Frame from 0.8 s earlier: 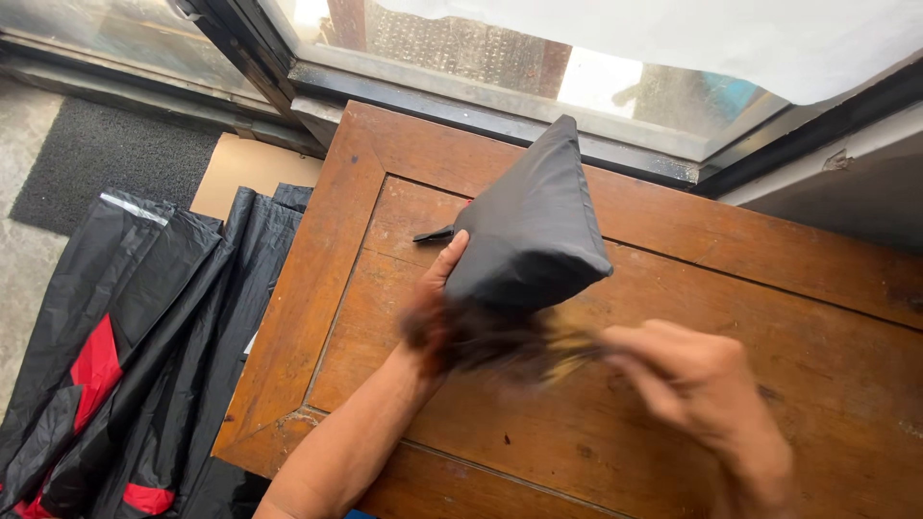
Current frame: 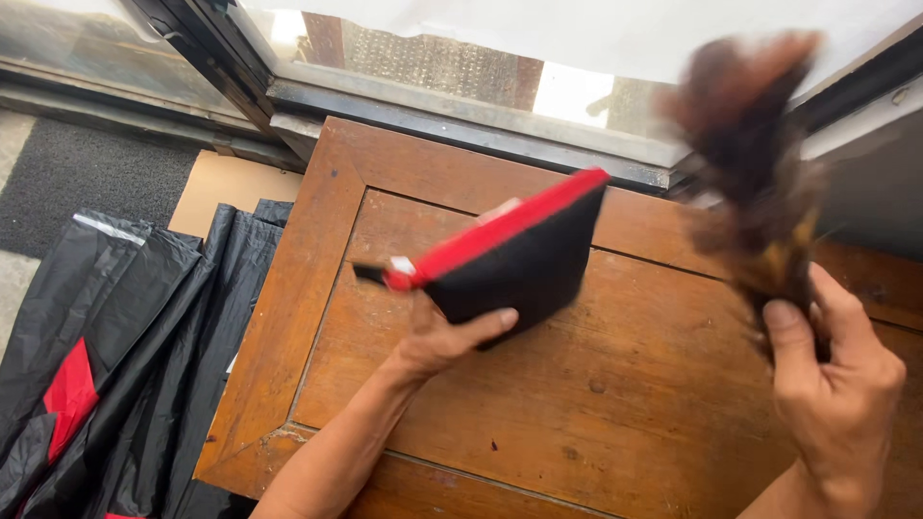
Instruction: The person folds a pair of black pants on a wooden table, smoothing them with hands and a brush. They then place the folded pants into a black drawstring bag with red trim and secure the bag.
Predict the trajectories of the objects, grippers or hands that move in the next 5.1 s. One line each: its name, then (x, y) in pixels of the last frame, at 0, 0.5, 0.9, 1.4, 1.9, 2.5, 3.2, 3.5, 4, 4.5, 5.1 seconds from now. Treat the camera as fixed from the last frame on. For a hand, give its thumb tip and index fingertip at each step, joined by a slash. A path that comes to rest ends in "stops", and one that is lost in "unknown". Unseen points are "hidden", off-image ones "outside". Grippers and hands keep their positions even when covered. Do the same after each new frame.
black pouch with red zipper: (512, 262) (526, 300) (530, 273) (548, 307) (557, 324) (556, 330) (553, 333) (552, 323) (554, 332) (541, 319) (539, 294)
brown feather duster: (767, 231) (661, 273) (706, 252) (601, 355) (595, 357) (581, 348) (612, 303) (581, 337) (577, 321) (644, 259) (602, 379)
left hand: (511, 311)/(493, 245) (520, 328)/(510, 266) (527, 318)/(515, 279) (481, 250)/(553, 279) (487, 248)/(553, 277) (462, 238)/(535, 268) (464, 238)/(541, 271) (461, 236)/(538, 263) (459, 235)/(544, 271) (522, 294)/(531, 283) (519, 293)/(526, 277)
right hand: (778, 308)/(796, 265) (727, 353)/(717, 306) (756, 325)/(759, 282) (683, 393)/(644, 339) (677, 396)/(627, 358) (653, 391)/(601, 355) (670, 366)/(639, 320) (654, 382)/(613, 344) (638, 374)/(608, 331) (698, 319)/(688, 277) (679, 391)/(637, 360)

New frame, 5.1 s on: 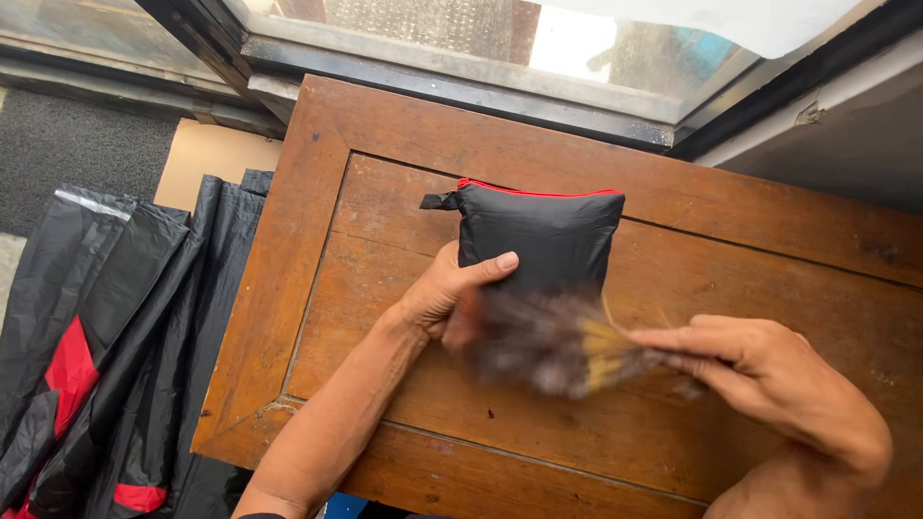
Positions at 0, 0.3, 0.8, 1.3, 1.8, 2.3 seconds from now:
black pouch with red zipper: (534, 259) (524, 247) (532, 246) (560, 220) (587, 199) (517, 278)
brown feather duster: (598, 346) (678, 266) (675, 296) stops
left hand: (511, 258)/(519, 241) (491, 246)/(503, 226) (503, 258)/(506, 226) (541, 294)/(519, 218) (520, 273)/(491, 199) (489, 267)/(499, 238)
right hand: (678, 356)/(636, 325) (722, 308)/(705, 296) (537, 337)/(602, 233) (550, 283)/(584, 249) (562, 281)/(612, 235) (560, 303)/(604, 283)

